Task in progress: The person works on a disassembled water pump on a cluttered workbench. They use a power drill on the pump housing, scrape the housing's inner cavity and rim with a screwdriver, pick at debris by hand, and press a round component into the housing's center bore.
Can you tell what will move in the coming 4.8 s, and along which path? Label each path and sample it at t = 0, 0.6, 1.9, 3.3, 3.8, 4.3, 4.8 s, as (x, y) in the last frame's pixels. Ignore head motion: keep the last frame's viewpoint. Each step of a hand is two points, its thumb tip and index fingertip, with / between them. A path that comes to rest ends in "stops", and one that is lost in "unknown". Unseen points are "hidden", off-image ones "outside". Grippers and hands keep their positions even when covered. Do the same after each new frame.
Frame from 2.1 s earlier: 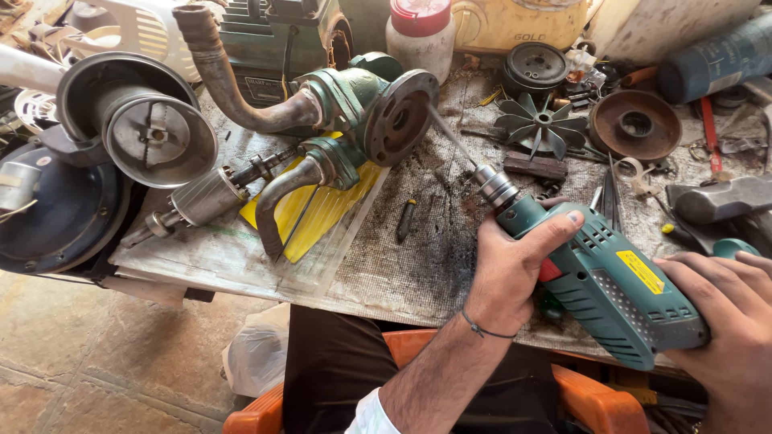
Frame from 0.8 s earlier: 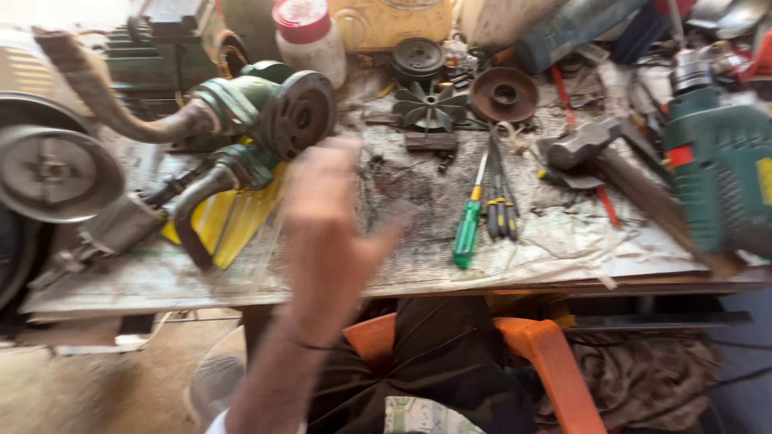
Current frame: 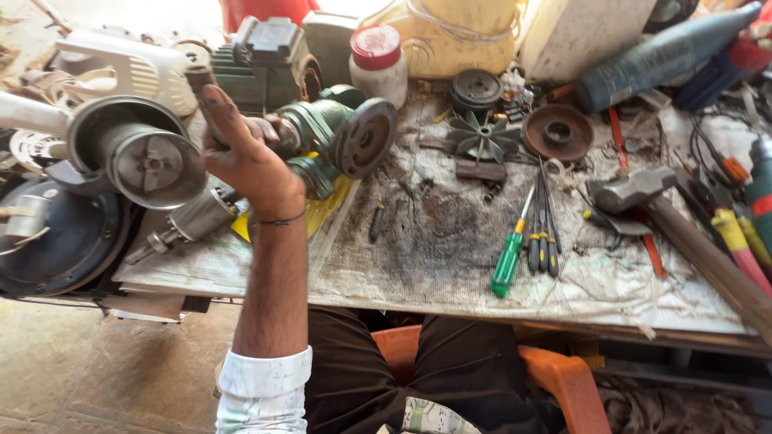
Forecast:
green pump housing with two bent pipes: (335, 139) (400, 195) (435, 126) (420, 141) stops
green-handled flat screwdriver: (514, 245) (514, 245) (514, 245) (499, 278) (496, 274) (489, 276) (487, 280)
left hand: (215, 95)/(249, 126) (290, 4)/(300, 72) (441, 182)/(402, 93) (430, 201)/(387, 95) (433, 202)/(388, 93) (426, 196)/(386, 95) (426, 198)/(385, 96)
right hand: (517, 350)/(527, 279) (488, 176)/(493, 123) (534, 209)/(499, 185) (458, 197)/(446, 183) (452, 211)/(455, 192) (438, 192)/(429, 176) (437, 200)/(424, 181)

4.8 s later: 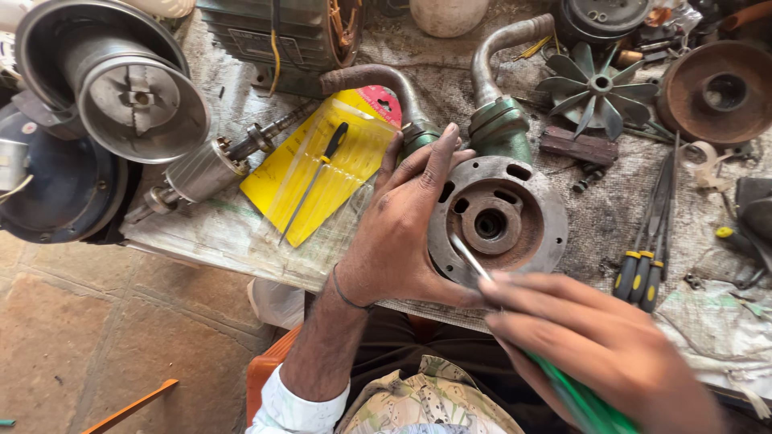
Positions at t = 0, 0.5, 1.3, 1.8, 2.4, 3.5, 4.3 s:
green pump housing with two bent pipes: (489, 207) (489, 207) (490, 225) (516, 262) (527, 187) (573, 301) (608, 337)
green-handled flat screwdriver: (545, 364) (537, 362) (620, 271) (666, 318) (664, 267) outside outside
left hand: (485, 295)/(444, 122) (488, 298)/(443, 121) (412, 90)/(421, 106) (413, 47)/(437, 70) (301, 61)/(349, 91) (165, 158)/(234, 192) (182, 218)/(257, 245)
right hand: (507, 337)/(491, 311) (503, 337)/(495, 314) (569, 266)/(595, 239) (586, 300)/(625, 288) (593, 259)/(642, 239) (602, 386)/outside (617, 427)/outside

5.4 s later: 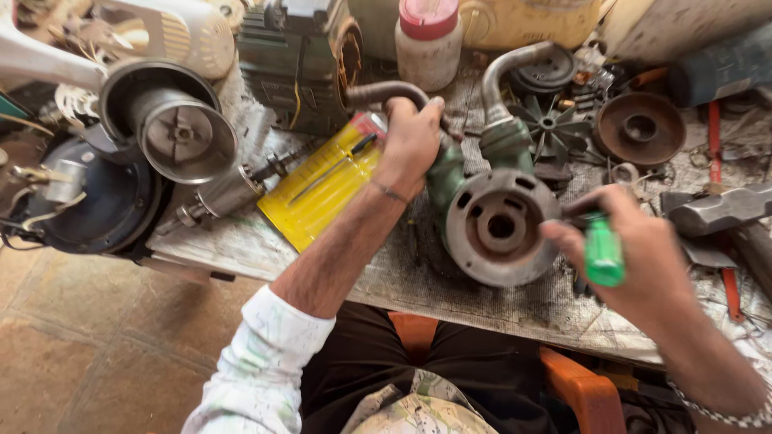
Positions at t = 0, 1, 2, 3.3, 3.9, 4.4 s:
green pump housing with two bent pipes: (495, 207) (487, 171) (455, 159) stops
green-handled flat screwdriver: (600, 239) (537, 267) (490, 238) (492, 250) (477, 232) (483, 240)
left hand: (441, 97)/(434, 111) (490, 258)/(452, 134) (471, 222)/(404, 121) stops
right hand: (557, 230)/(578, 219) (522, 271)/(515, 239) (468, 243)/(469, 215) (466, 238)/(472, 223) (456, 219)/(462, 207) (461, 225)/(466, 213)

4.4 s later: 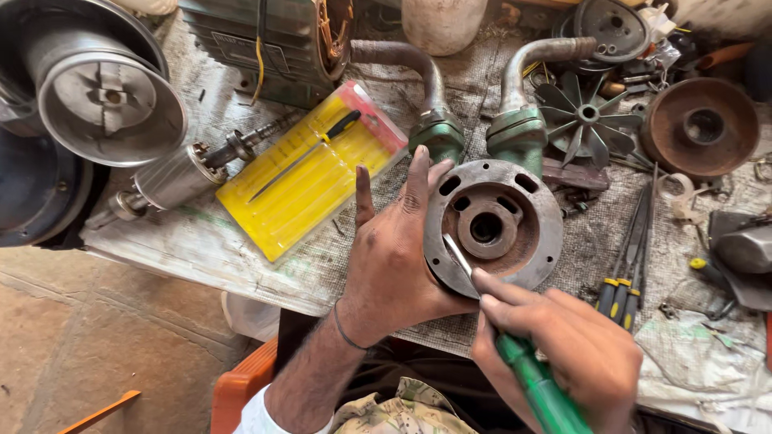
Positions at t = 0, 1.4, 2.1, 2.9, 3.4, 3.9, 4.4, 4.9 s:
green pump housing with two bent pipes: (487, 211) (468, 203) (468, 215) (499, 217) (497, 208) (489, 217) (486, 246) (482, 254)
green-handled flat screwdriver: (519, 354) (541, 343) (543, 346) (590, 334) (596, 329) (577, 353) (589, 382) (484, 376)
left hand: (500, 301)/(411, 145) (488, 295)/(399, 144) (491, 315)/(451, 131) (554, 294)/(461, 166) (546, 288)/(456, 163) (541, 301)/(443, 168) (527, 338)/(423, 185) (471, 285)/(420, 198)
right hand: (484, 315)/(496, 306) (520, 325)/(537, 314) (518, 303)/(538, 307) (552, 287)/(571, 279) (541, 285)/(563, 271) (544, 294)/(562, 293) (542, 337)/(562, 312) (460, 331)/(476, 321)

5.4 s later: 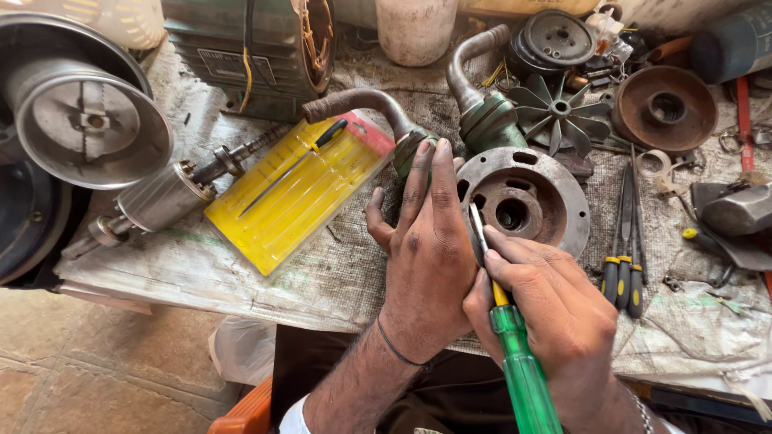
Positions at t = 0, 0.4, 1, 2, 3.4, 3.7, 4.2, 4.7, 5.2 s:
green pump housing with two bent pipes: (507, 199) (510, 210) (520, 223) (513, 205) (474, 197) (475, 195) (473, 194) (479, 200) (474, 195)
green-handled flat screwdriver: (509, 325) (510, 333) (515, 346) (516, 328) (529, 308) (525, 315) (517, 300) (516, 312) (522, 332)
left hand: (491, 237)/(436, 145) (496, 251)/(434, 151) (497, 252)/(439, 157) (504, 263)/(436, 146) (461, 282)/(422, 127) (473, 288)/(425, 134) (469, 282)/(425, 138) stops
right hand: (480, 274)/(496, 257) (480, 278)/(496, 264) (489, 291)/(499, 269) (494, 266)/(497, 246) (492, 255)/(519, 248) (494, 257)/(511, 249) (486, 243)/(500, 240) (490, 252)/(500, 248) (484, 276)/(494, 260)

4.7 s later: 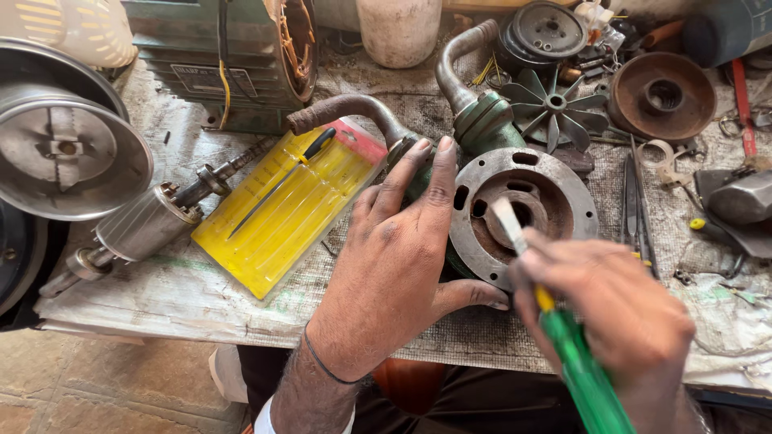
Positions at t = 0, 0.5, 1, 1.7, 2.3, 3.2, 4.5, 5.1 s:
green-handled flat screwdriver: (558, 328) (570, 352) (564, 348) (570, 361) (580, 359) (648, 324) (715, 224) (715, 224)
left hand: (498, 302)/(442, 142) (499, 299)/(442, 144) (498, 299)/(445, 148) outside/(563, 242) outside outside (524, 323)/(529, 263) (401, 285)/(391, 249)
right hand: (520, 261)/(533, 257) (518, 289)/(529, 271) (519, 295)/(530, 281) (528, 317)/(537, 280) (511, 304)/(517, 260) (651, 323)/(634, 255) (657, 278)/(676, 268) (669, 252)/(687, 240)

